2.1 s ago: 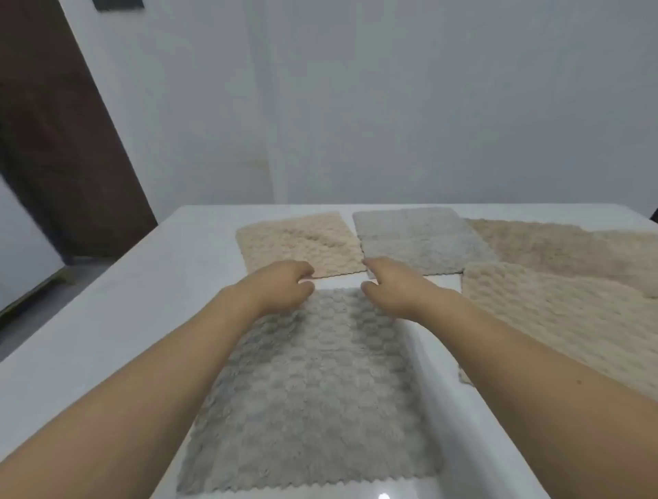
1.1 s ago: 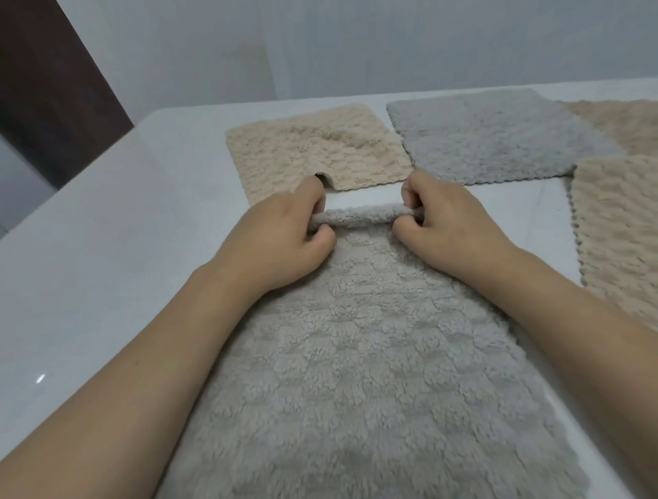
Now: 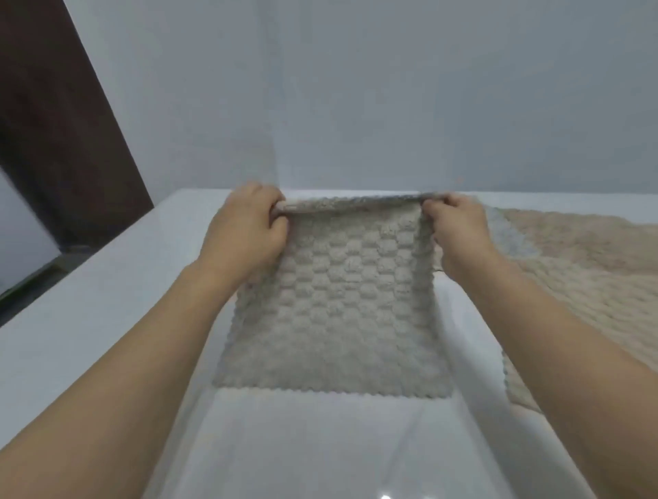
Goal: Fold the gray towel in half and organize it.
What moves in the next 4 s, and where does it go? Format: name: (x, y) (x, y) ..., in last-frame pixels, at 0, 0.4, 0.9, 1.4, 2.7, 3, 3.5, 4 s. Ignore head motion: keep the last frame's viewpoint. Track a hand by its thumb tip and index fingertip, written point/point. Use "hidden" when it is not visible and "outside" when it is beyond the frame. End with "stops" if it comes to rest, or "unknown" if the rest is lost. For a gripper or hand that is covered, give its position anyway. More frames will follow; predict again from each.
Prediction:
gray towel: (341, 298) (438, 249) (430, 428) (381, 361) (381, 364) (380, 364) (378, 354) (394, 331)
left hand: (279, 216)/(279, 214) (311, 246)/(309, 244) (392, 433)/(338, 437) (339, 329)/(332, 310) (330, 308)/(310, 317) (330, 308)/(304, 319) (307, 287)/(292, 318) (397, 338)/(381, 303)
right hand: (426, 208)/(421, 211) (531, 202)/(518, 199) (513, 346)/(522, 357) (453, 289)/(454, 296) (440, 278)/(449, 293) (439, 280)/(444, 281) (452, 273)/(443, 275) (413, 314)/(424, 290)

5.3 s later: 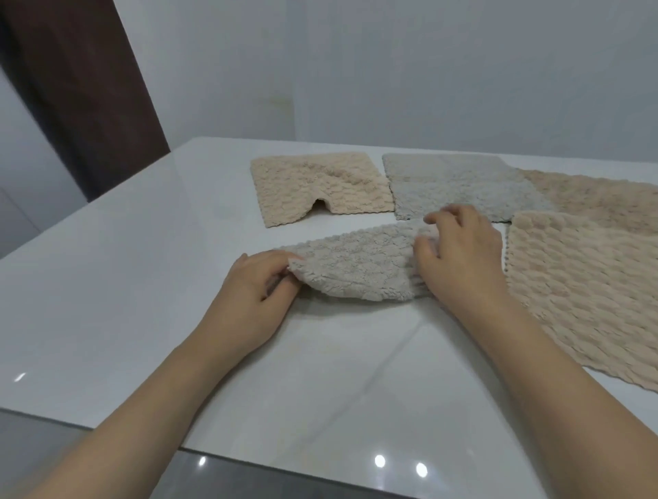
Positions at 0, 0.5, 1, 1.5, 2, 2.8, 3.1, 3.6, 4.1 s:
gray towel: (365, 262) (380, 243) (377, 263) (379, 290) (394, 279) (390, 279) (396, 275) (400, 268) (394, 260)
left hand: (298, 273)/(305, 278) (368, 204)/(353, 218) (365, 244)/(362, 232) (363, 263)/(369, 249) (377, 239)/(348, 254) (371, 238)/(354, 254) (379, 252)/(360, 255) (371, 245)/(365, 245) (376, 253)/(375, 257)
right hand: (424, 235)/(425, 222) (381, 258)/(410, 274) (397, 226)/(399, 225) (403, 245)/(392, 241) (446, 248)/(428, 252) (386, 220)/(404, 236) (397, 219)/(412, 243) (390, 210)/(414, 241) (393, 199)/(409, 233)

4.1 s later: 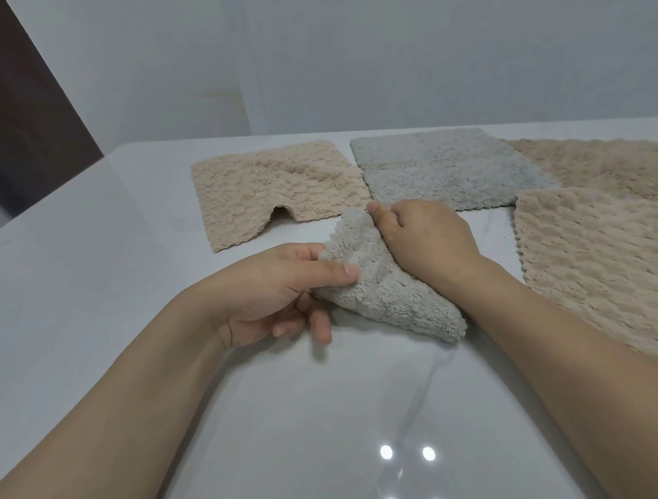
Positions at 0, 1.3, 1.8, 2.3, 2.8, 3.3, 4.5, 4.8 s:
gray towel: (386, 280) (368, 255) (365, 255) (359, 258) (356, 258) (357, 256) (349, 228) (393, 126)
left hand: (362, 280)/(360, 284) (377, 293)/(354, 280) (349, 281)/(350, 260) (354, 298)/(343, 273) (356, 283)/(339, 280) (376, 302)/(350, 273) (300, 192)/(296, 211) (332, 100)/(346, 129)
right hand: (372, 197)/(398, 238) (364, 207)/(390, 219) (370, 203)/(394, 213) (367, 208)/(394, 218) (369, 205)/(393, 216) (373, 200)/(396, 219) (381, 181)/(372, 204) (454, 58)/(444, 93)

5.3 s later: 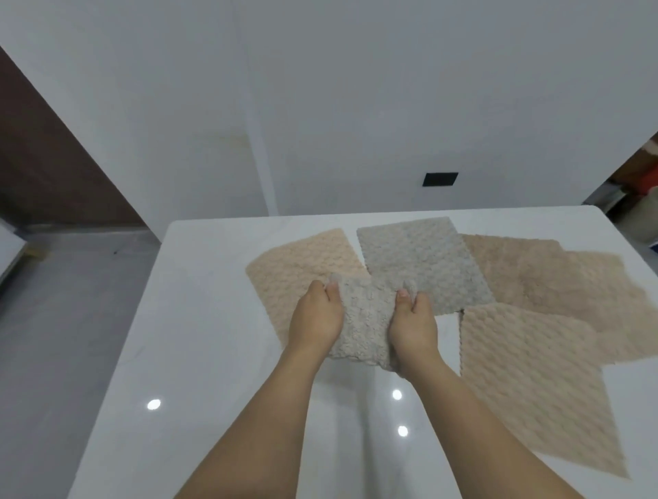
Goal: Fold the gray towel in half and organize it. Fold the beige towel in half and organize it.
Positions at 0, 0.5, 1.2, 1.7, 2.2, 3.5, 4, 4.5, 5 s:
gray towel: (365, 321) (281, 320) (164, 336) (134, 332) (163, 330) (170, 327) stops
beige towel: (303, 270) (303, 270) (303, 270) (303, 270) (303, 270) (303, 270) (307, 283) (315, 283) (315, 283)
left hand: (328, 277)/(328, 297) (241, 275)/(245, 292) (149, 287)/(154, 303) (147, 286)/(141, 295) (184, 296)/(179, 298) (196, 276)/(207, 266) (264, 265)/(264, 257) (262, 266)/(264, 260) (257, 266)/(265, 260)
right hand: (405, 286)/(395, 301) (315, 283)/(317, 288) (203, 315)/(201, 325) (165, 337)/(163, 344) (179, 346)/(190, 348) (202, 340)/(220, 336) (284, 312)/(301, 307) (293, 308)/(310, 303) (293, 309)/(310, 304)

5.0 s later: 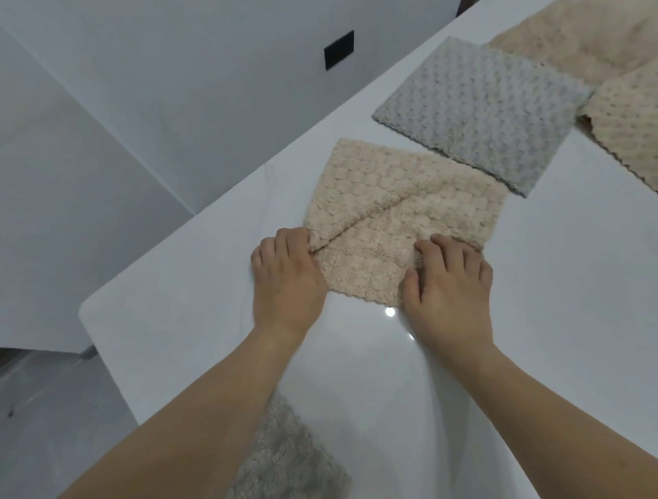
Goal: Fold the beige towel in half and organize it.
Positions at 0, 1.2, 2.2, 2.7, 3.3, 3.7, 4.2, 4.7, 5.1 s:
beige towel: (401, 218) (411, 268) (480, 125) (504, 369) (467, 335) (474, 335) (491, 321) (472, 331) (471, 331)
left hand: (299, 260)/(302, 242) (290, 250)/(287, 245) (326, 102)/(330, 107) (481, 479)/(491, 478) (404, 319)/(388, 321) (400, 317)/(391, 324) (482, 305)/(457, 268) (438, 352)/(401, 305) (439, 350)/(404, 302)
right hand: (416, 272)/(424, 249) (366, 213)/(374, 206) outside (588, 346)/(615, 361) (534, 257)/(532, 261) (547, 255)/(535, 246) (542, 247)/(530, 225) (538, 248)/(530, 215) (535, 246)/(528, 213)

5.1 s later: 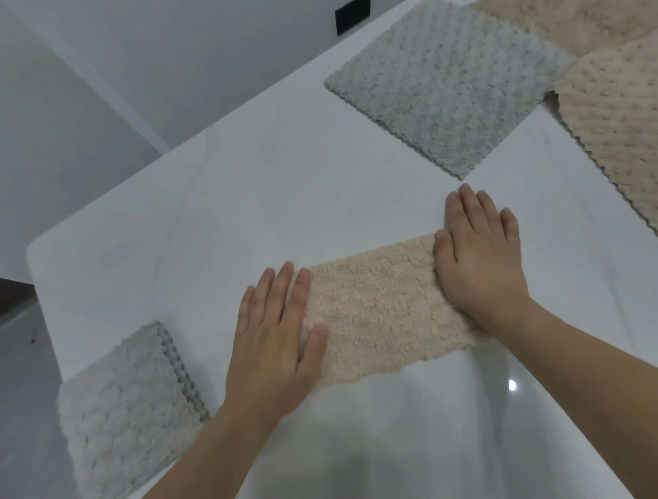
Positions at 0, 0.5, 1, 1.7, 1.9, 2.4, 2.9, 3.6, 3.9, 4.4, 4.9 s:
beige towel: (375, 310) (372, 319) (386, 335) (401, 304) (414, 297) (422, 273) (423, 268) (412, 264) (411, 259) (414, 262) (421, 265)
left hand: (318, 321)/(303, 273) (317, 344)/(300, 290) (312, 426)/(343, 380) (351, 349)/(351, 343) (388, 279)/(394, 275) (411, 228)/(408, 223) (401, 207)/(386, 223) (397, 196)/(395, 225) (377, 226)/(395, 221) (385, 246)/(382, 239) (384, 268)/(397, 262)
right hand: (447, 230)/(457, 195) (404, 323)/(417, 279) (403, 328)/(408, 271) (459, 266)/(458, 237) (496, 263)/(451, 248) (474, 264)/(481, 279) (473, 235)/(465, 251) (441, 203)/(459, 238) stops

